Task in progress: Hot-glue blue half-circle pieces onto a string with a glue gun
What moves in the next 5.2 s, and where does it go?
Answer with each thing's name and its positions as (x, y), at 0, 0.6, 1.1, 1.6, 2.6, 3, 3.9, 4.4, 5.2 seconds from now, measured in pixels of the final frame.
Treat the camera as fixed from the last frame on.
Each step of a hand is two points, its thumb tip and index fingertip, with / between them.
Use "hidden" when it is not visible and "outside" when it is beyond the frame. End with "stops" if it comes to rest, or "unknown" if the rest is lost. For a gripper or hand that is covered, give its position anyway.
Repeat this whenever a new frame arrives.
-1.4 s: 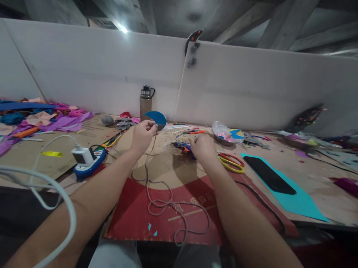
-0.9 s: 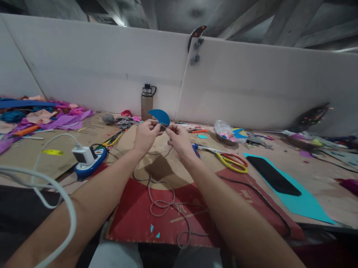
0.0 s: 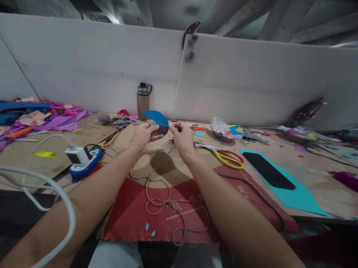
blue and gray half-circle craft piece: (158, 121) (159, 121) (160, 121) (163, 123) (173, 126) (171, 126) (147, 115) (152, 118) (157, 124)
blue hot glue gun: (192, 147) (192, 147) (192, 147) (192, 147) (192, 147) (192, 147) (178, 142) (186, 138) (180, 126)
left hand: (160, 126)/(157, 128) (158, 126)/(158, 125) (161, 127)/(161, 125) (164, 128)/(160, 130) (169, 130)/(167, 130) (164, 127)/(162, 128) (139, 118)/(139, 119) (144, 120)/(144, 121) (155, 123)/(154, 126)
right hand: (170, 125)/(171, 127) (168, 127)/(170, 131) (168, 127)/(170, 130) (170, 128)/(172, 132) (169, 127)/(166, 130) (167, 129)/(166, 130) (176, 137)/(178, 142) (185, 143)/(186, 141) (175, 136)/(176, 130)

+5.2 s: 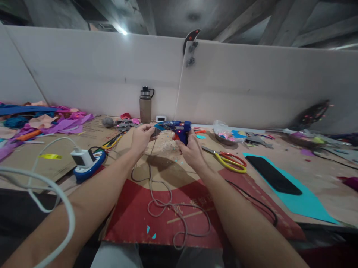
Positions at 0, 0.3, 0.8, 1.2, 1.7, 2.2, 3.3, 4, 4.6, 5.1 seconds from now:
blue and gray half-circle craft piece: (159, 127) (159, 128) (159, 127) (160, 126) (160, 124) (160, 123) (166, 127) (170, 127) stops
blue hot glue gun: (181, 129) (180, 130) (180, 130) (179, 130) (180, 130) (181, 130) (172, 145) stops
left hand: (157, 127)/(156, 129) (158, 127)/(157, 129) (158, 127)/(156, 129) (156, 126)/(155, 128) (155, 125)/(154, 127) (152, 124)/(152, 125) (158, 127)/(158, 127) (161, 127)/(160, 128) (161, 127)/(164, 127) (163, 128)/(163, 128)
right hand: (177, 139)/(178, 133) (177, 140)/(176, 134) (176, 140)/(176, 129) (177, 140)/(177, 130) (178, 139)/(179, 127) (178, 139)/(180, 129) (159, 134)/(165, 131) (171, 130)/(170, 132) stops

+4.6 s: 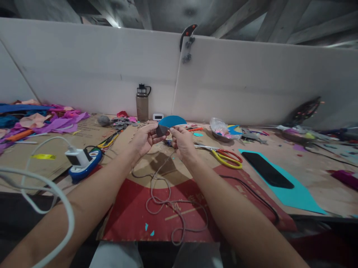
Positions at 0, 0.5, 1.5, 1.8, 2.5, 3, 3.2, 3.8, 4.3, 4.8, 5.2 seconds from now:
blue and gray half-circle craft piece: (169, 124) (169, 124) (164, 126) (161, 127) (160, 124) (144, 118) (136, 116) (141, 115) (145, 116) (148, 117) (150, 117)
blue hot glue gun: (169, 143) (169, 143) (169, 143) (169, 143) (169, 143) (169, 143) (169, 143) (178, 146) (184, 124) (177, 126) (176, 127)
left hand: (158, 125)/(161, 125) (160, 126)/(160, 126) (166, 135)/(164, 140) (166, 136)/(164, 139) (163, 130)/(160, 131) (148, 122)/(145, 125) (142, 119)/(139, 123) (145, 118)/(143, 121) (149, 121)/(148, 123) (152, 122)/(151, 124) (155, 123)/(152, 125)
right hand: (170, 128)/(172, 130) (168, 128)/(170, 131) (167, 132)/(164, 133) (167, 133)/(164, 135) (170, 132)/(168, 133) (167, 132)/(166, 136) (157, 142)/(156, 148) (179, 152)/(181, 148) (180, 135)/(180, 131) (172, 136)/(173, 131) (171, 138)/(171, 133)

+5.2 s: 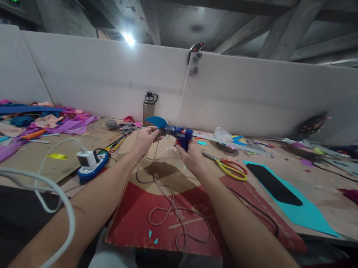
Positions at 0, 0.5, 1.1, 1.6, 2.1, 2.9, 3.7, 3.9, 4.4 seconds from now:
right hand: (177, 145)/(178, 140) (177, 145)/(177, 141) (177, 145)/(177, 141) (177, 145)/(177, 142) (178, 144)/(178, 140) (180, 143)/(181, 135) (180, 143)/(181, 134) stops

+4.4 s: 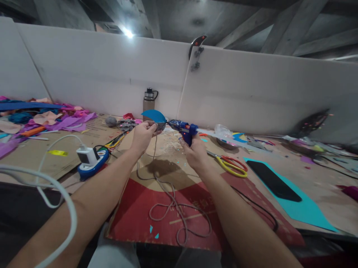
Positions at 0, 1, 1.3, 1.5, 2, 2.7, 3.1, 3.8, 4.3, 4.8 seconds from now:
blue and gray half-circle craft piece: (156, 118) (156, 118) (155, 118) (155, 119) (163, 123) (166, 125) (167, 125) (169, 126) (169, 126) (172, 128)
blue hot glue gun: (187, 130) (187, 130) (188, 129) (189, 133) (177, 145) stops
left hand: (160, 123)/(157, 128) (160, 124)/(157, 128) (160, 124)/(156, 128) (159, 124)/(156, 128) (163, 130)/(164, 129) (168, 129)/(167, 131) (169, 130)/(167, 131) (169, 131)/(168, 130) (167, 131)/(168, 130) (176, 137)/(171, 132)
right hand: (182, 139)/(184, 131) (181, 139)/(181, 132) (182, 138)/(184, 133) (181, 140)/(182, 140) (176, 136)/(179, 137) (177, 132)/(178, 133) (180, 130)/(180, 132) (180, 130)/(182, 133) (177, 132)/(178, 136) (180, 132)/(182, 138)

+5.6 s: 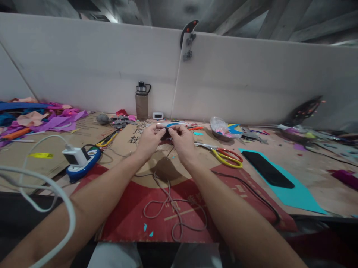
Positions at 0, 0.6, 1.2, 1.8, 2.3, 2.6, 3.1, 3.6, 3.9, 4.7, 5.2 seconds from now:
blue and gray half-circle craft piece: (171, 127) (170, 128) (158, 121) (150, 114) (152, 116) (155, 118) (158, 117) (159, 120) (160, 120) (158, 117) (157, 116)
blue hot glue gun: (169, 141) (169, 141) (169, 141) (180, 144) (192, 124) (184, 122) (181, 124) stops
left hand: (168, 129)/(167, 129) (167, 126)/(166, 128) (150, 119)/(148, 121) (139, 117)/(139, 116) (143, 119)/(143, 119) (147, 119)/(148, 120) (152, 122)/(153, 121) (155, 123)/(155, 122) (155, 123)/(155, 122) (152, 121)/(151, 120) (151, 119)/(150, 119)
right hand: (170, 128)/(169, 129) (169, 130)/(167, 131) (161, 137)/(164, 143) (181, 145)/(184, 150) (186, 134)/(187, 129) (177, 132)/(178, 125) (176, 134)/(176, 128) (174, 136)/(174, 129) (173, 136)/(174, 128) (175, 135)/(176, 125) (176, 136)/(177, 127)

